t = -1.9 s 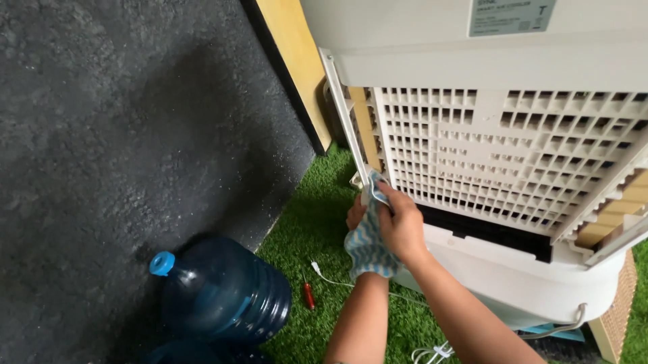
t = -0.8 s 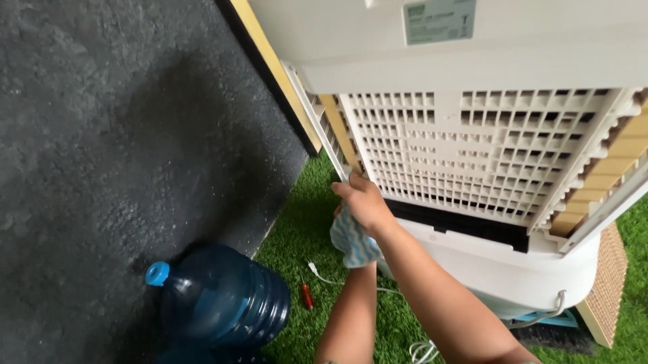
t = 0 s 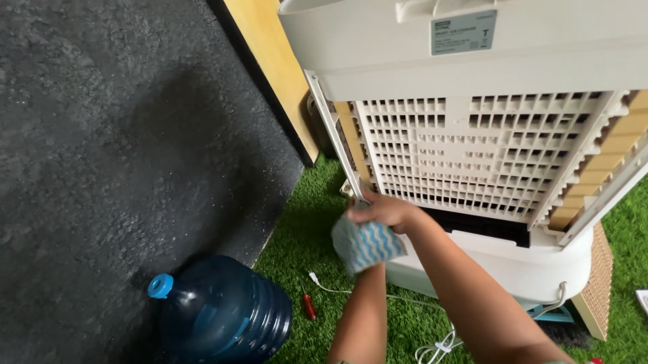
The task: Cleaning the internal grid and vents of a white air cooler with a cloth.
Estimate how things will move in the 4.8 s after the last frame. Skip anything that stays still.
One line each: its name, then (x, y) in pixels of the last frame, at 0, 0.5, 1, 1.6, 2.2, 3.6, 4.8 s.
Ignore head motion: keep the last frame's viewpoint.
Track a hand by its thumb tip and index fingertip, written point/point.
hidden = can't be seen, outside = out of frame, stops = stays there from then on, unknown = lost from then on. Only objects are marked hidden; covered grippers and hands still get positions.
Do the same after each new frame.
blue and white zigzag cloth: (367, 243) (358, 233) (360, 246) (348, 213) (357, 181) (372, 191) (353, 214)
left hand: (347, 210)/(341, 205) (330, 238)/(324, 231) (374, 202)/(363, 198) (365, 214)/(358, 211) (359, 212)/(352, 209) (373, 211)/(351, 201) (375, 222)/(365, 219)
right hand: (344, 218)/(343, 199) (341, 204)/(349, 190) (341, 220)/(353, 198) (355, 175)/(351, 162) (358, 174)/(364, 160) (385, 164)/(381, 165) (325, 148)/(335, 139)

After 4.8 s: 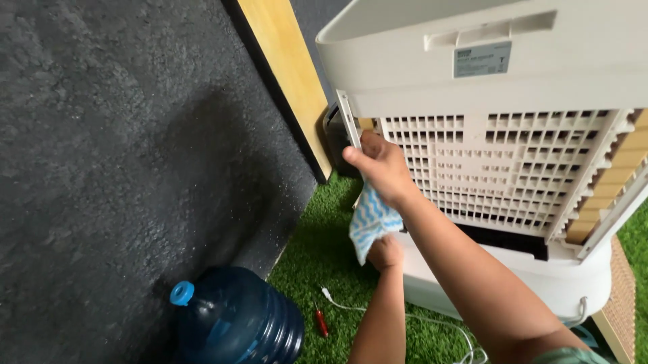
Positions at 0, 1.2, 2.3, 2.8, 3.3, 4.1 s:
blue and white zigzag cloth: (372, 218) (376, 205) (375, 205) (374, 198) (375, 205) (388, 241)
left hand: (387, 232)/(376, 229) (382, 224)/(371, 217) (383, 220)/(366, 209) (377, 223)/(365, 210) (377, 220)/(366, 208) (381, 221)/(370, 218)
right hand: (347, 156)/(354, 148) (372, 133)/(358, 150) (380, 183)/(368, 174) (369, 167)/(355, 157) (375, 177)/(364, 155) (400, 229)/(399, 211)

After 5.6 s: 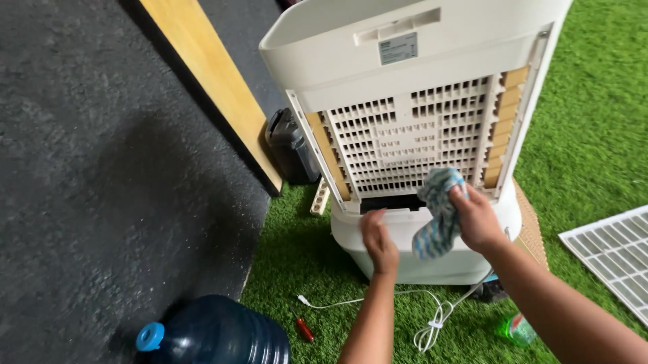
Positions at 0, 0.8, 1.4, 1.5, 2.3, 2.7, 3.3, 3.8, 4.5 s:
blue and white zigzag cloth: (438, 212) (468, 230) (483, 208) (480, 207) (482, 201) (488, 204) (494, 204) (516, 160) (521, 151)
left hand: (382, 223)/(384, 211) (437, 202)/(453, 198) (519, 177)/(523, 208) (516, 176)/(518, 209) (517, 166)/(511, 174) (520, 173)/(506, 179) (521, 168)/(505, 184) (523, 128)/(530, 148) (558, 96)/(542, 105)
right hand: (449, 193)/(440, 186) (563, 105)/(566, 102) (541, 85)/(545, 59) (546, 82)/(552, 59) (532, 97)/(548, 69) (528, 98)/(541, 77) (527, 100)/(548, 69) (569, 110)/(538, 87) (559, 154)/(550, 137)

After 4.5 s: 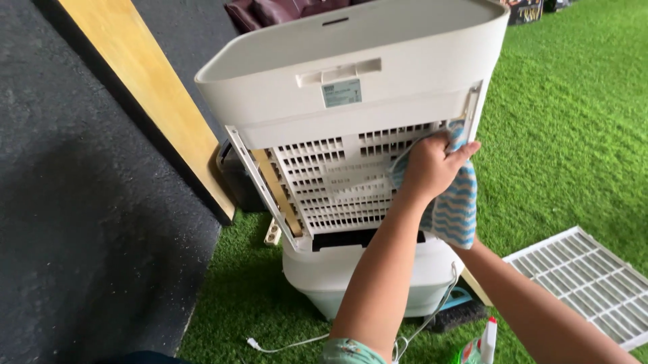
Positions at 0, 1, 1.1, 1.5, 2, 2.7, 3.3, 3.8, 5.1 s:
blue and white zigzag cloth: (451, 192) (471, 201) (468, 200) (476, 216) (470, 254) (456, 271) (453, 270) (459, 274) (451, 264)
left hand: (477, 143)/(467, 149) (489, 147)/(483, 160) (486, 149)/(482, 155) (477, 175)/(473, 182) (456, 224)/(447, 228) (469, 237)/(460, 231) (446, 233)/(430, 233) (467, 232)/(455, 244) (464, 226)/(468, 233)
right hand: (488, 191)/(481, 173) (472, 177)/(458, 164) (472, 173)/(455, 163) (465, 191)/(451, 178) (477, 240)/(462, 230) (477, 234)/(466, 227) (492, 224)/(474, 227) (485, 221)/(468, 220) (494, 227)/(464, 217)

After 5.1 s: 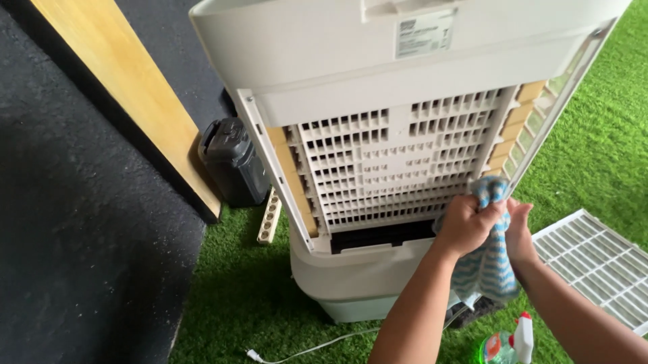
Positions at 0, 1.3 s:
blue and white zigzag cloth: (486, 248) (470, 225)
left hand: (503, 203)/(505, 211) (432, 199)/(442, 202)
right hand: (532, 203)/(488, 193) (502, 210)/(494, 205)

